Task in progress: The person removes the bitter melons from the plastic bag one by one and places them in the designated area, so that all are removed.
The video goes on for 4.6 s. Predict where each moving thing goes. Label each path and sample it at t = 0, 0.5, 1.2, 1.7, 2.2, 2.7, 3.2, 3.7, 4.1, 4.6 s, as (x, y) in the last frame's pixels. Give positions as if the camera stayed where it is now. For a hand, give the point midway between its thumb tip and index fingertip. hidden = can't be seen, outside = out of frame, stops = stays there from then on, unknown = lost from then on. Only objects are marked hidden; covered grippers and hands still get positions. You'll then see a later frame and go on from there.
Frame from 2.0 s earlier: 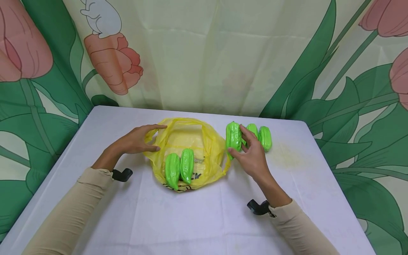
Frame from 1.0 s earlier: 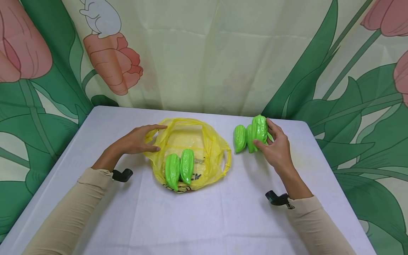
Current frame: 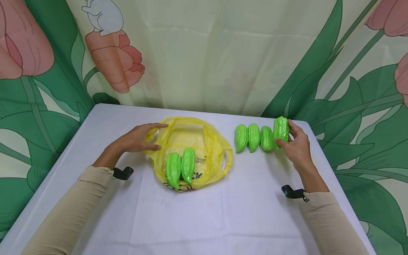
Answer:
right hand: (286, 129) (290, 132) (286, 135) (285, 135) (285, 129) (271, 126) (251, 131) (232, 138) (219, 144) (204, 151)

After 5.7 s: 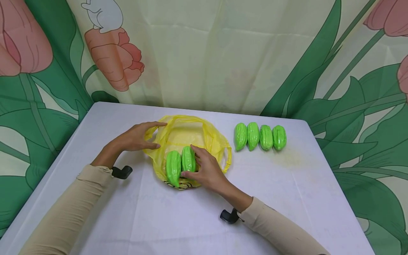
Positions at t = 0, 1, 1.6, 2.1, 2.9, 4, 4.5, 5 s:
green toy bitter melon: (188, 161) (193, 156) (199, 153) (204, 150) (213, 145) (232, 138) (241, 135) (251, 133)
right hand: (188, 160) (194, 155) (200, 152) (205, 149) (215, 144) (234, 137) (244, 134) (254, 132)

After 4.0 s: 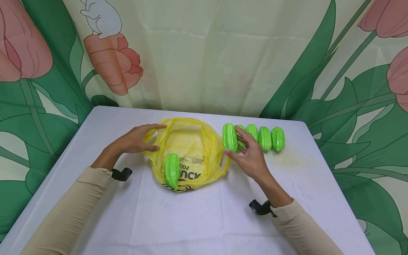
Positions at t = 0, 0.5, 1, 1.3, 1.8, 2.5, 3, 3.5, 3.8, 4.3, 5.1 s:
green toy bitter melon: (230, 140) (239, 136) (249, 134) (255, 133) (268, 130) (284, 130) (290, 130) (294, 132) (296, 134) (295, 136) (291, 139)
right hand: (232, 139) (242, 135) (252, 133) (259, 133) (274, 129) (290, 127) (297, 128) (301, 129) (302, 131) (301, 133) (296, 136)

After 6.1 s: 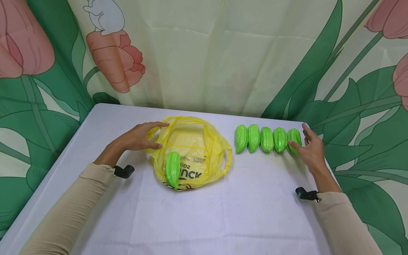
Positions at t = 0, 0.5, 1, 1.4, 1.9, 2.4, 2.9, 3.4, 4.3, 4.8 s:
green toy bitter melon: (173, 169) (173, 169) (173, 169) (173, 169) (173, 169) (173, 169) (173, 169) (173, 167) (179, 161) (191, 153)
right hand: (300, 131) (285, 126) (259, 131) (238, 136) (215, 146) (196, 153) (181, 161) (174, 165) (180, 161) (193, 153)

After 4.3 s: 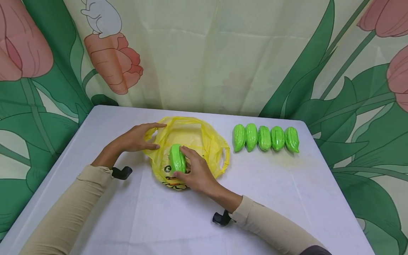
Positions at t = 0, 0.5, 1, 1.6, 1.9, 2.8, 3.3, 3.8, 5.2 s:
green toy bitter melon: (177, 161) (189, 152) (202, 146) (218, 138) (225, 135) (253, 128) (268, 127) (281, 126) (308, 133)
right hand: (178, 160) (190, 152) (204, 146) (220, 138) (228, 134) (258, 126) (273, 125) (286, 124) (315, 131)

